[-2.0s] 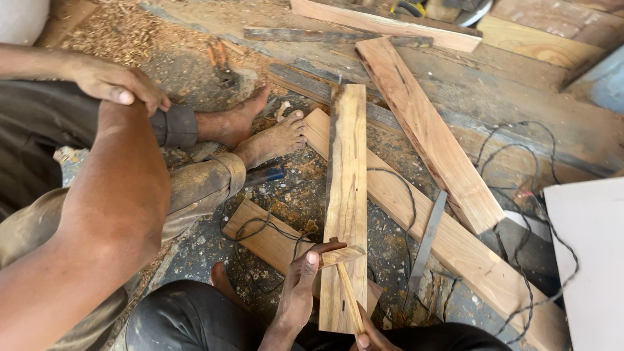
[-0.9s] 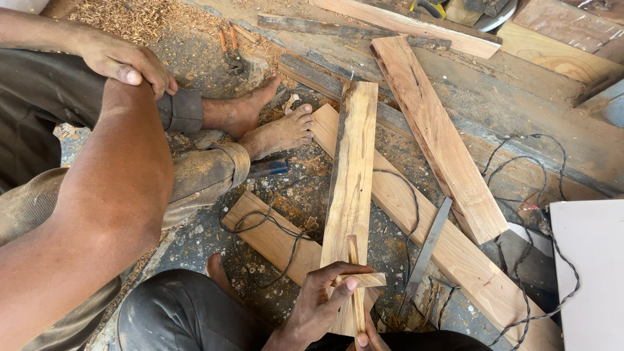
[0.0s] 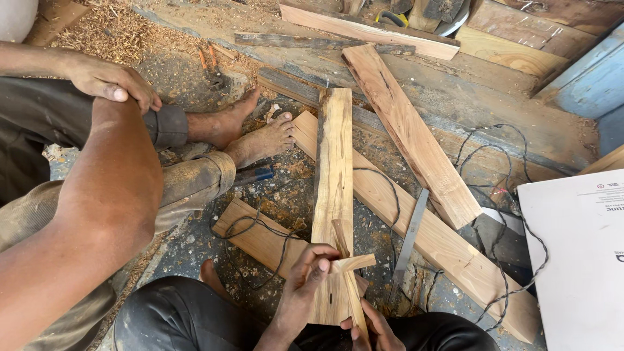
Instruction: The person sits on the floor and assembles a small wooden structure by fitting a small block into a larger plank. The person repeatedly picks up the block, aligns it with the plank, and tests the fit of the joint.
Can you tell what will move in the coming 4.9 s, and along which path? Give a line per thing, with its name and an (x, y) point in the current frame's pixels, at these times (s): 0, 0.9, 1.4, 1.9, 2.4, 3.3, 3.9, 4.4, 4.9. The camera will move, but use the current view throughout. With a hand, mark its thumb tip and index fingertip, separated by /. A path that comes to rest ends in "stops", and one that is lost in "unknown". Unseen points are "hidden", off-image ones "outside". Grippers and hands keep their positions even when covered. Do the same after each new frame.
wooden marking gauge (block on a thin stem): (351, 264) (344, 259) (341, 259) (344, 262) (349, 262) (349, 258) (373, 251) (362, 246) (365, 244)
left hand: (326, 257)/(338, 256) (335, 260)/(342, 252) (334, 261)/(337, 256) (321, 257)/(318, 254) (318, 249)/(318, 247) (313, 257)/(321, 265) (340, 256)/(335, 263) (325, 211)/(314, 204) (327, 202)/(312, 193)
right hand: (356, 321)/(366, 298) (349, 334)/(360, 298) (346, 328)/(358, 297) (393, 320)/(394, 300) (408, 312)/(406, 306) (355, 279)/(372, 262) (358, 266)/(378, 237) (342, 257)/(369, 236) (331, 255)/(368, 235)

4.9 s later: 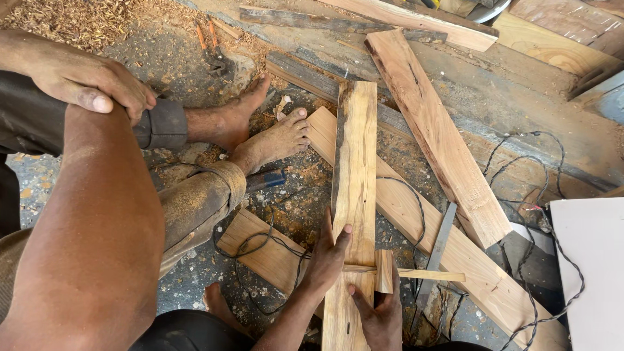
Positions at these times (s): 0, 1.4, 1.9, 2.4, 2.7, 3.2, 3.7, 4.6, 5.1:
wooden marking gauge (block on a thin stem): (386, 271) (385, 245) (382, 245) (384, 216) (383, 218) (385, 200) (383, 181) (380, 177) (379, 156)
left hand: (347, 227)/(324, 208) (328, 219)/(327, 207) (328, 219)/(325, 202) (331, 229)/(325, 203) (339, 217)/(322, 192) (332, 220)/(321, 201) (332, 220)/(321, 200) (330, 217)/(318, 198) (327, 214)/(319, 197)
right hand: (348, 285)/(387, 258) (354, 258)/(389, 235) (388, 249)/(389, 236) (389, 219)/(396, 212) (389, 219)/(393, 214) (388, 201)/(395, 201) (387, 177)/(390, 179) (381, 178)/(392, 174) (378, 151)/(389, 145)

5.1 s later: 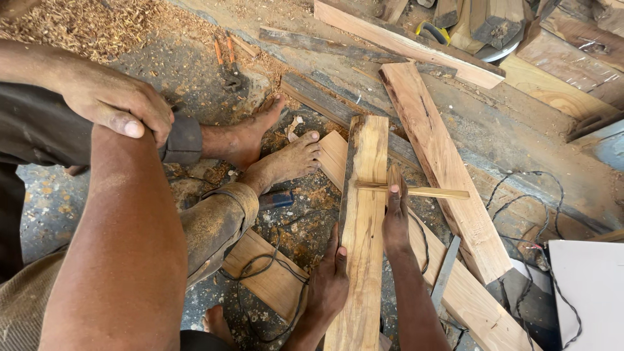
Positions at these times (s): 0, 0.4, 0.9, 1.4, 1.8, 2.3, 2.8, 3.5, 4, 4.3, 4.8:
wooden marking gauge (block on a thin stem): (396, 187) (396, 205) (396, 180) (396, 164) (394, 170) (396, 167) (395, 152) (398, 137) (398, 150) (398, 171) (399, 219)
long yellowish plank with dark bark edge: (362, 242) (362, 239) (362, 238) (363, 237) (363, 235) (363, 236) (363, 235) (365, 234) (364, 237) (366, 242) (365, 256)
right hand: (398, 184)/(404, 176) (395, 207)/(406, 194) (396, 184)/(405, 177) (397, 159)/(409, 154) (397, 170)/(406, 163) (399, 162)/(409, 158) (396, 149)/(405, 144) (400, 133)/(412, 137) (398, 145)/(407, 143) (399, 169)/(408, 164) (399, 225)/(404, 212)

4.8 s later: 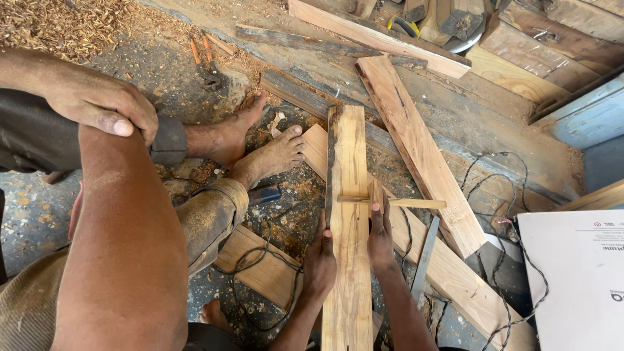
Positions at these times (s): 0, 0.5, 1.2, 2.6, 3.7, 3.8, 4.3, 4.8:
wooden marking gauge (block on a thin stem): (377, 200) (380, 233) (385, 315) (395, 341) outside outside (387, 341) (384, 288)
right hand: (378, 204)/(382, 194) (381, 244)/(388, 233) (388, 328)/(390, 305) outside/(401, 319) outside/(391, 347) outside/(390, 345) (350, 350)/(385, 321) (349, 296)/(371, 281)

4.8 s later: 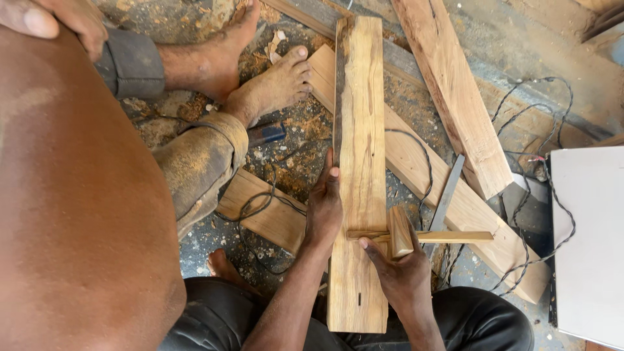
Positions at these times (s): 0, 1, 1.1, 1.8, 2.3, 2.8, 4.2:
wooden marking gauge (block on a thin stem): (401, 233) (397, 144) (396, 134) (392, 77) (385, 40) (386, 22) (444, 198)
long yellowish plank with dark bark edge: (359, 171) (358, 164) (358, 163) (359, 155) (357, 143) (357, 135) (360, 172)
left hand: (333, 169)/(328, 150) (333, 162)/(327, 146) (334, 163)/(327, 147) (334, 159)/(328, 144) (330, 156)/(326, 146) (329, 152)/(325, 143) (344, 177)/(327, 151)
right hand: (362, 242)/(385, 225) (361, 154)/(396, 136) (360, 144)/(395, 124) (358, 86)/(388, 71) (353, 50)/(378, 47) (354, 32)/(372, 35) (446, 216)/(433, 178)

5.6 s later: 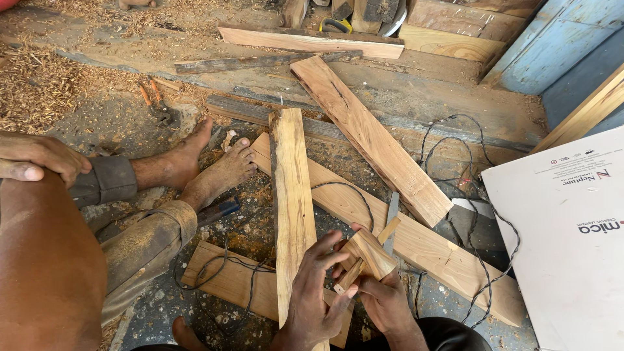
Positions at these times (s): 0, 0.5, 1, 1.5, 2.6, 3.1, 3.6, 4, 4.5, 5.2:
wooden marking gauge (block on a thin stem): (370, 254) (367, 254) (388, 268) (376, 264) (361, 256) (365, 255) (358, 254) (360, 250) (344, 258) (343, 252)
left hand: (353, 284)/(341, 251) (345, 282)/(332, 256) (384, 321)/(366, 269) (383, 307)/(349, 236) (381, 298)/(337, 235) (373, 308)/(342, 233) (350, 285)/(338, 230) (356, 284)/(340, 229) (301, 252)/(332, 237) (304, 241)/(330, 238)
right hand: (357, 286)/(355, 230) (357, 288)/(356, 230) (386, 295)/(373, 244) (373, 293)/(359, 239) (370, 271)/(369, 226) (375, 253)/(361, 231) (366, 258)/(354, 249) (365, 258)/(357, 238) (354, 266)/(340, 236) (371, 240)/(351, 223)

